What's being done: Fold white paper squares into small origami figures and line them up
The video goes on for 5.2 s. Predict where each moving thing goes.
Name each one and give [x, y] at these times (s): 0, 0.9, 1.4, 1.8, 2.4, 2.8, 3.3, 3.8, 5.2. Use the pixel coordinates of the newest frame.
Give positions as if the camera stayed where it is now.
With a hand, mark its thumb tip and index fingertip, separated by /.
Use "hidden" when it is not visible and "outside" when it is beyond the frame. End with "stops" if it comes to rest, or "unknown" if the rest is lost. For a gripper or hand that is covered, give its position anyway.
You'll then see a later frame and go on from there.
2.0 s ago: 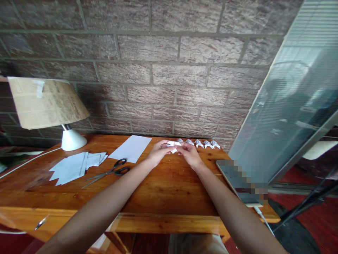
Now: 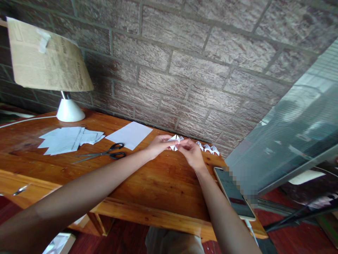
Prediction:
left hand: [179, 142]/[178, 142] [176, 136]/[176, 138] [176, 138]/[177, 138] [179, 142]/[179, 138] [178, 142]/[177, 138] [177, 139]/[177, 140] [178, 140]/[178, 137] [176, 138]/[177, 137] [176, 148]/[176, 146]

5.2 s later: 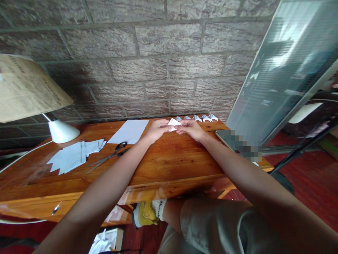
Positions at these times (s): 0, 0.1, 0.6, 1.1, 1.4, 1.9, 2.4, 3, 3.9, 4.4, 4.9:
partly folded white origami paper: [174, 124] [174, 124] [185, 128] [189, 131] [188, 129] [190, 132] [190, 132] [183, 133] [187, 135] [186, 133] [186, 132]
left hand: [176, 127]/[175, 125] [174, 125]/[175, 124] [186, 135]/[185, 127] [189, 138]/[189, 130] [189, 133]/[188, 128] [188, 137]/[187, 127] [190, 138]/[190, 123] [186, 131]/[184, 129] [190, 133]/[188, 130] [191, 132]/[188, 128] [191, 132]/[186, 127]
right hand: [176, 128]/[175, 127] [175, 127]/[174, 126] [187, 134]/[186, 133] [190, 135]/[189, 138] [191, 131]/[188, 135] [188, 138]/[187, 134] [193, 134]/[191, 133] [190, 136]/[186, 135] [193, 132]/[191, 131] [193, 130]/[192, 128] [193, 131]/[192, 127]

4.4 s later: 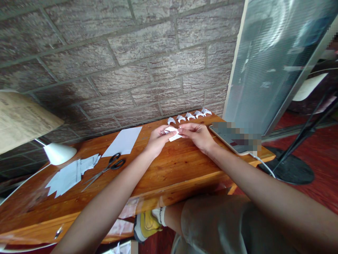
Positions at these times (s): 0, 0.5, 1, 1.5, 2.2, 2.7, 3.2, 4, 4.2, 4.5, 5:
right hand: [178, 130]/[179, 127] [179, 130]/[179, 127] [178, 132]/[178, 129] [177, 135]/[180, 133] [176, 138]/[171, 136] [176, 133]/[176, 133] [176, 136]/[177, 128] [177, 135]/[179, 129] [175, 136]/[177, 131] [176, 138]/[177, 133] [175, 140]/[175, 134]

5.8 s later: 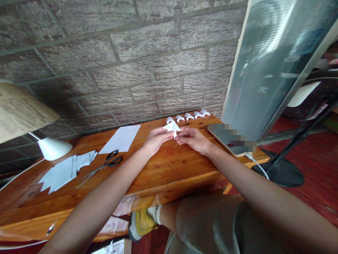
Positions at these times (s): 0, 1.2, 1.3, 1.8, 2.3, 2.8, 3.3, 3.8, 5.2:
partly folded white origami paper: [173, 128] [173, 130] [173, 130] [174, 135] [174, 135] [177, 139] stops
left hand: [176, 132]/[174, 131] [175, 131]/[176, 129] [174, 129]/[175, 129] [175, 134]/[176, 132] [177, 135]/[178, 133] [178, 138]/[178, 135] [180, 137]/[180, 137] [181, 138]/[179, 140] [179, 137]/[179, 136]
right hand: [175, 140]/[175, 134] [176, 137]/[176, 143] [178, 135]/[176, 137] [178, 137]/[174, 133] [178, 136]/[175, 135] [176, 133]/[177, 133] stops

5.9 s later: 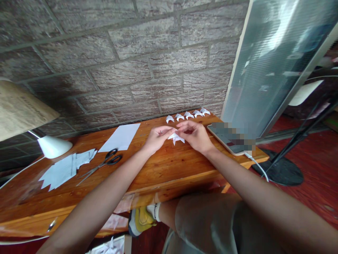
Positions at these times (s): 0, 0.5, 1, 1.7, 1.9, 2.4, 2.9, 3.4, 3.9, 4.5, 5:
partly folded white origami paper: [176, 137] [175, 133] [179, 132] [174, 129] [174, 130] [171, 128] [171, 128] [172, 128] [174, 130] [176, 130] [176, 130]
right hand: [175, 133]/[176, 127] [178, 126]/[177, 123] [177, 130]/[181, 121] [176, 132]/[178, 132] [177, 132]/[175, 133] [176, 135]/[168, 132] [176, 135]/[170, 132] [175, 133]/[174, 132] [178, 131]/[176, 133] [177, 135]/[176, 135] [178, 135]/[177, 137]

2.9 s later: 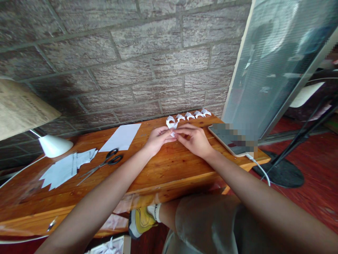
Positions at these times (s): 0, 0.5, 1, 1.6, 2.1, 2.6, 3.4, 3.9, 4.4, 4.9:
right hand: [177, 135]/[171, 133] [176, 133]/[175, 132] [179, 132]/[177, 133] [178, 135]/[177, 135] [179, 135]/[178, 137] [179, 136]/[177, 137] [178, 136]/[176, 137] [178, 139]/[176, 140] [177, 137]/[175, 133] [176, 139]/[172, 135]

